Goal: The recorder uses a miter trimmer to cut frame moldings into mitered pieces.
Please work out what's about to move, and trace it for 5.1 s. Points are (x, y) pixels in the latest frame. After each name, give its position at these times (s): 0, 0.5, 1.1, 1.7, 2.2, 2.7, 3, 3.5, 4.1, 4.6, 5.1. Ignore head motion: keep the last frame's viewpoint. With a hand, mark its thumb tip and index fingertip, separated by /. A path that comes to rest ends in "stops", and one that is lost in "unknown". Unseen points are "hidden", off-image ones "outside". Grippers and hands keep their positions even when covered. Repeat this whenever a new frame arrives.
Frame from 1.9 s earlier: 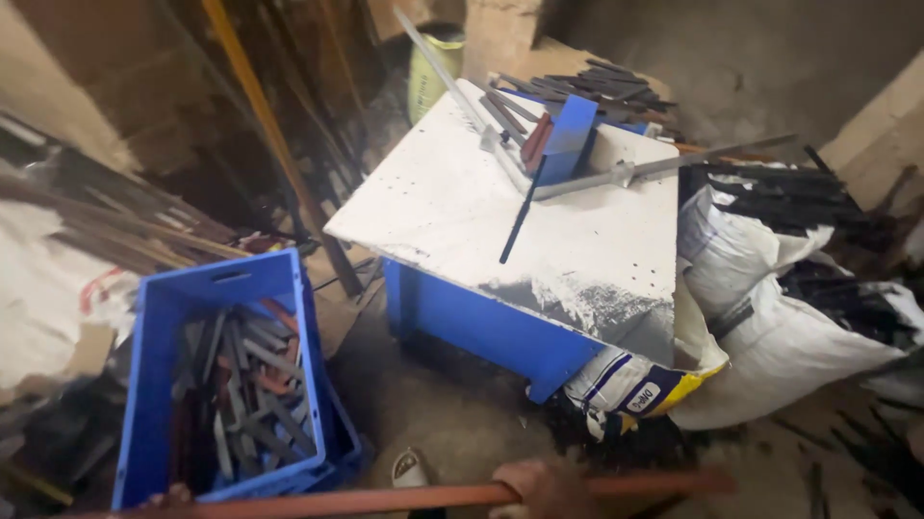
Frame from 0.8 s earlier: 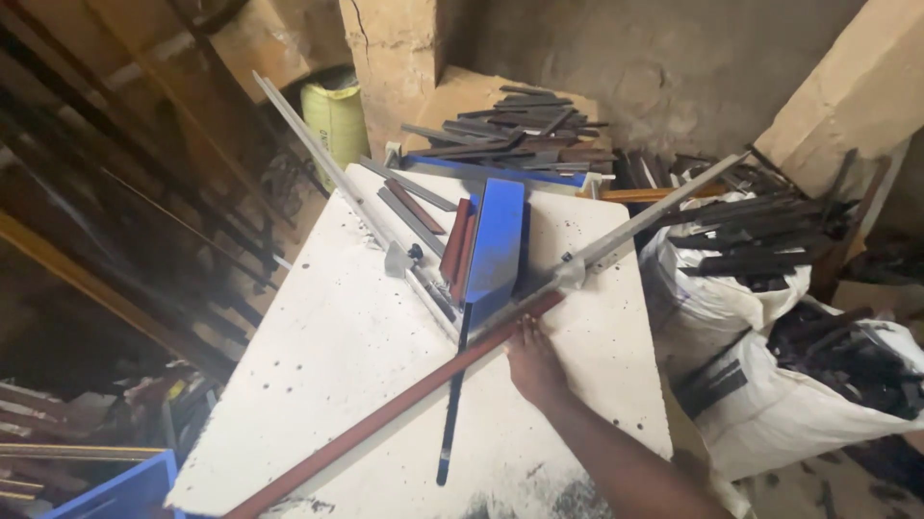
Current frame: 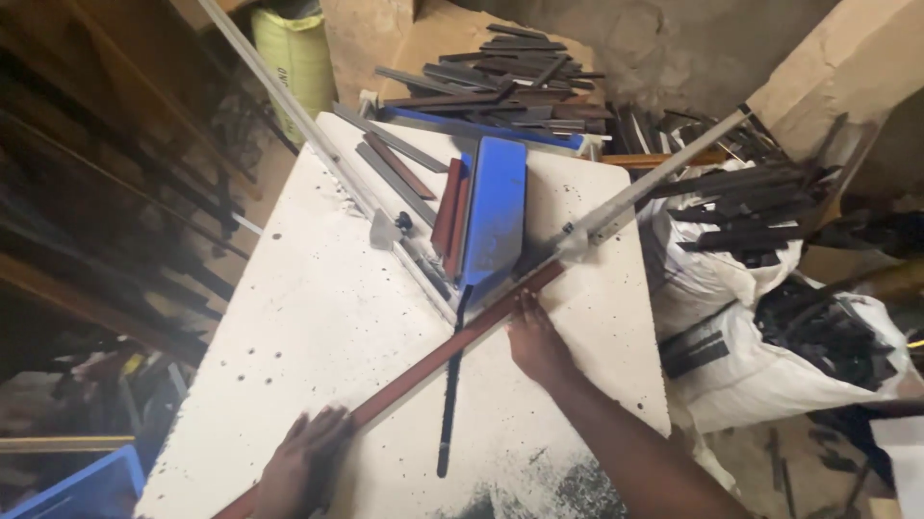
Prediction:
long reddish-brown molding strip: (368, 409) (350, 425) (318, 447) (345, 482) (384, 416) (376, 420) (335, 431) (280, 492) (385, 431) (390, 404) (338, 438)
short reddish-brown molding piece: hidden hidden hidden hidden hidden hidden hidden (512, 368) (552, 447) stops
left hand: (340, 446)/(351, 415) (333, 456)/(356, 413) (334, 450)/(354, 423) (404, 453)/(420, 432) (334, 488)/(335, 454) (336, 465)/(348, 444) (330, 442)/(336, 433) (332, 451)/(337, 455) (397, 447)/(414, 416) (319, 474)/(332, 448) (323, 464)/(331, 444)
right hand: (509, 329)/(522, 299) (496, 333)/(521, 299) (495, 330)/(519, 294) (473, 419)/(469, 384) (516, 332)/(522, 307) (507, 334)/(534, 297) (503, 320)/(526, 297) (497, 379)/(509, 332) (503, 357)/(501, 338) (511, 334)/(533, 300) (497, 326)/(526, 294)

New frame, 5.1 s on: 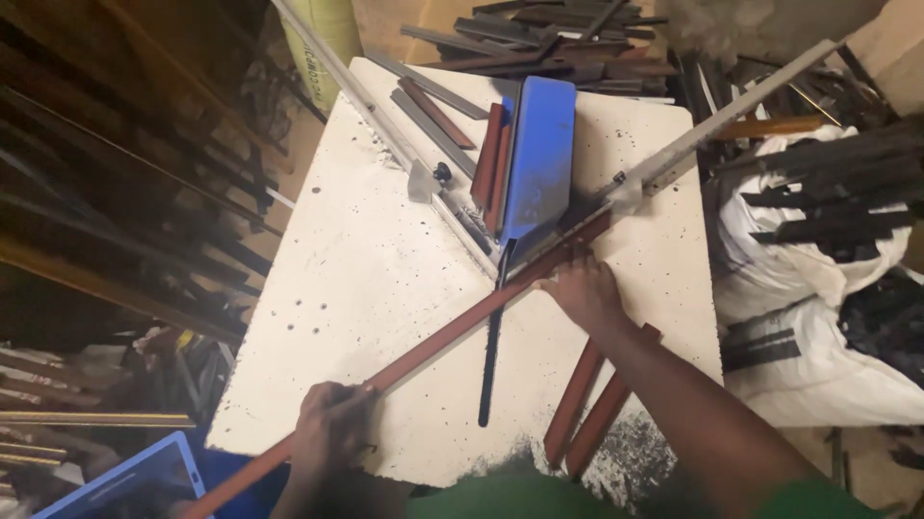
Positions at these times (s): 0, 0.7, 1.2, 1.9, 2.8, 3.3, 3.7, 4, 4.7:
long reddish-brown molding strip: (378, 383) (333, 409) (411, 374) (387, 379) (307, 439) (410, 382) (425, 362) (393, 380) (325, 430)
short reddish-brown molding piece: hidden (558, 342) (591, 403) stops
short reddish-brown molding piece: hidden hidden hidden hidden (551, 357) (586, 399) stops
left hand: (364, 406)/(372, 388) (367, 403)/(374, 389) (456, 367)/(465, 353) (377, 399)/(384, 382) (377, 390)/(375, 392) (459, 375)/(467, 359) (368, 425)/(376, 392) (368, 419)/(381, 388) (374, 407)/(386, 383)
right hand: (537, 284)/(568, 253) (533, 357)/(542, 319) (520, 331)/(541, 290) (535, 293)/(567, 253) (529, 373)/(538, 331) (509, 349)/(530, 309) (550, 297)/(571, 263) (537, 297)/(569, 258) (532, 327)/(541, 278)

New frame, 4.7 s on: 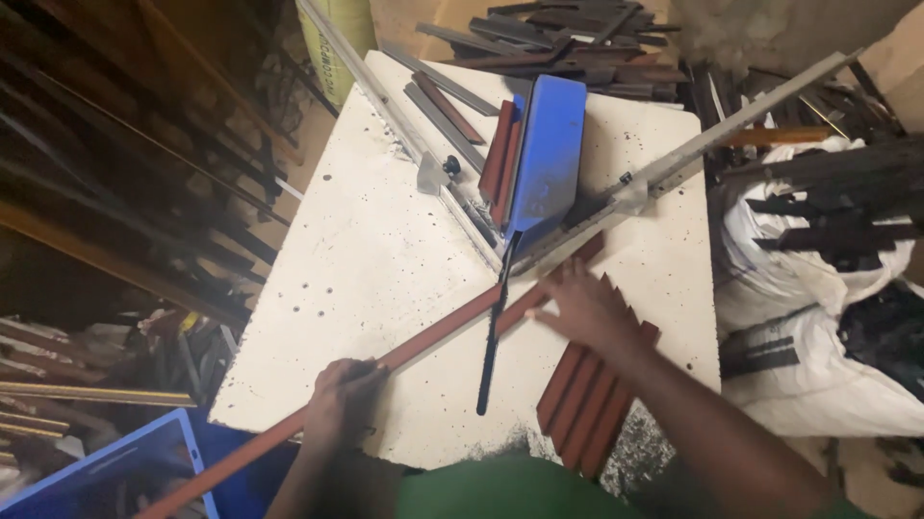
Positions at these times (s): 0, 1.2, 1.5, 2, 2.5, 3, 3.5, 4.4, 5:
long reddish-brown molding strip: (323, 407) (400, 356) (373, 369) (332, 397) (338, 391) (378, 386) (428, 340) (404, 357) (323, 397)
short reddish-brown molding piece: (549, 285) (582, 381) stops
short reddish-brown molding piece: hidden hidden hidden (558, 253) (554, 278) (580, 349) (579, 364) stops
left hand: (372, 386)/(385, 364) (369, 392)/(380, 364) (353, 365)/(365, 363) (367, 386)/(373, 370) (362, 380)/(369, 371) (428, 369)/(436, 355) (379, 388)/(392, 364) (367, 392)/(368, 384) (361, 379)/(369, 371)
right hand: (531, 315)/(541, 267) (539, 284)/(574, 251) (535, 275)/(568, 251) (539, 288)/(561, 247) (527, 301)/(533, 277) (535, 357)/(555, 324) (544, 295)/(565, 263) (543, 283)/(559, 268) (538, 294)/(555, 244)

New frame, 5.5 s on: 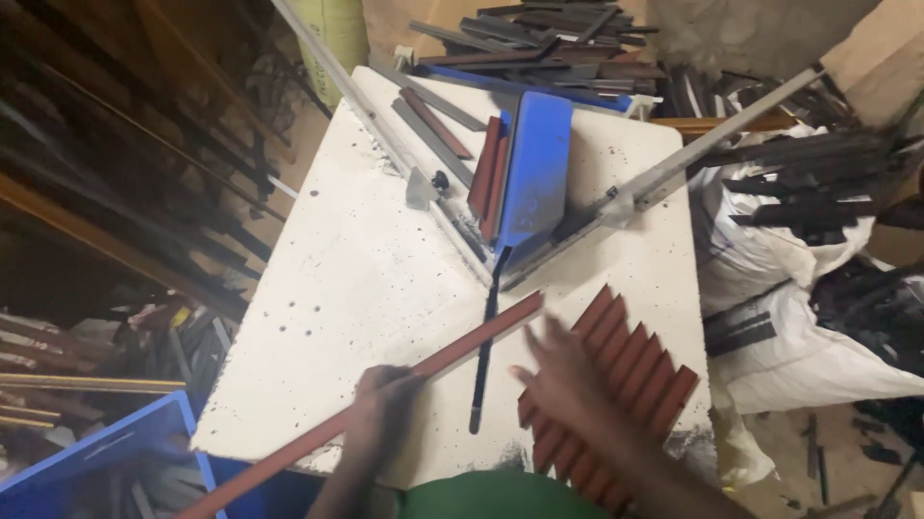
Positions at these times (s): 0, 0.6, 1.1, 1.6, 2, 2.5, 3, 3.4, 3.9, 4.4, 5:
long reddish-brown molding strip: (358, 412) (419, 353) (364, 386) (311, 431) (366, 405) (415, 360) (369, 388) (366, 385) (345, 419) (458, 338) (462, 324)
short reddish-brown molding piece: hidden hidden hidden (538, 296) (562, 349) (558, 355) stops
left hand: (413, 391)/(416, 377) (378, 395)/(386, 373) (374, 383)/(375, 378) (369, 384)/(372, 399) (442, 373)/(442, 363) (395, 394)/(401, 380) (365, 407)/(376, 386) (353, 396)/(378, 381) (403, 389)/(413, 376) (434, 377)/(437, 366) (385, 385)/(393, 368)
right hand: (516, 371)/(532, 330) (540, 299)/(559, 266) (528, 282)/(554, 260) (518, 322)/(537, 277) (512, 363)/(530, 324) (541, 295)/(560, 263) (526, 295)/(553, 268) (529, 289)/(554, 272) (520, 355)/(537, 319) (538, 304)/(559, 270) (529, 292)/(553, 276)

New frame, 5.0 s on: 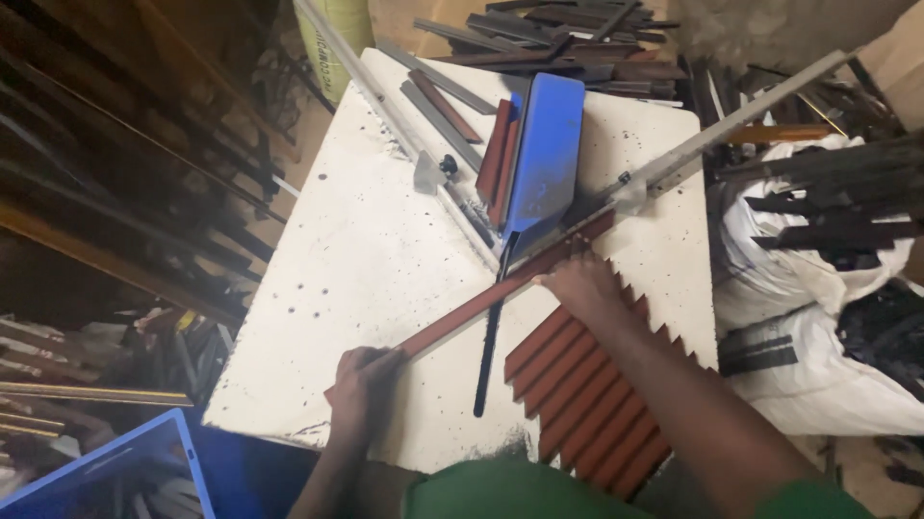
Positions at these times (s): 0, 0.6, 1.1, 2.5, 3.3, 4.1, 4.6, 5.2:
long reddish-brown molding strip: (469, 310) (410, 353) (462, 341) (543, 264) (553, 275) (472, 260) (474, 247) (466, 243)
short reddish-brown molding piece: hidden (550, 288) (554, 323) (554, 323) (554, 323) (554, 323) (554, 323) (559, 315)
left hand: (392, 367)/(399, 350) (390, 376)/(399, 357) (441, 359)/(450, 349) (334, 355)/(329, 339) (341, 355)/(338, 341) (466, 263)/(463, 233) (478, 266)/(461, 216) (477, 261)/(455, 210)
right hand: (536, 282)/(562, 267) (547, 296)/(553, 267) (617, 383)/(571, 351) (538, 279)/(571, 274) (598, 244)/(595, 250) (632, 347)/(641, 318) (654, 349)/(662, 315) (608, 282)/(594, 253)

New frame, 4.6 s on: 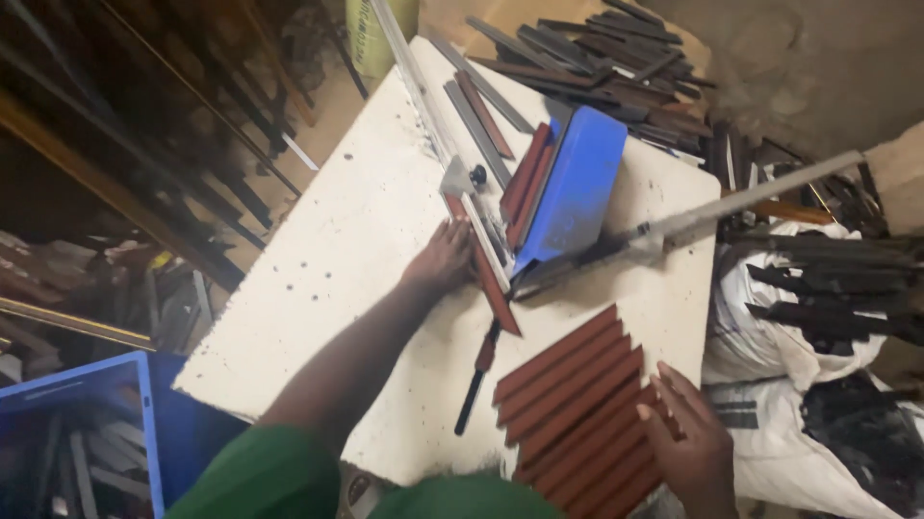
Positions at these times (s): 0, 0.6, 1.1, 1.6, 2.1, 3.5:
long reddish-brown molding strip: (482, 267) (475, 261) (375, 315) (369, 306) stops
short reddish-brown molding piece: (559, 365) (559, 365) (559, 365) (559, 365) (559, 365) (466, 313)
short reddish-brown molding piece: (554, 352) (552, 352) (527, 306) (471, 284) (481, 268) (362, 342)
left hand: (478, 283)/(472, 230) (479, 278)/(468, 223) (406, 343)/(406, 303) (466, 295)/(472, 265) (479, 285)/(469, 235) (470, 331)/(457, 291)
right hand: (643, 410)/(658, 378) (606, 329)/(598, 296) (579, 346)/(583, 328) (612, 377)/(613, 362) (659, 413)/(660, 396) (529, 358)/(532, 342)

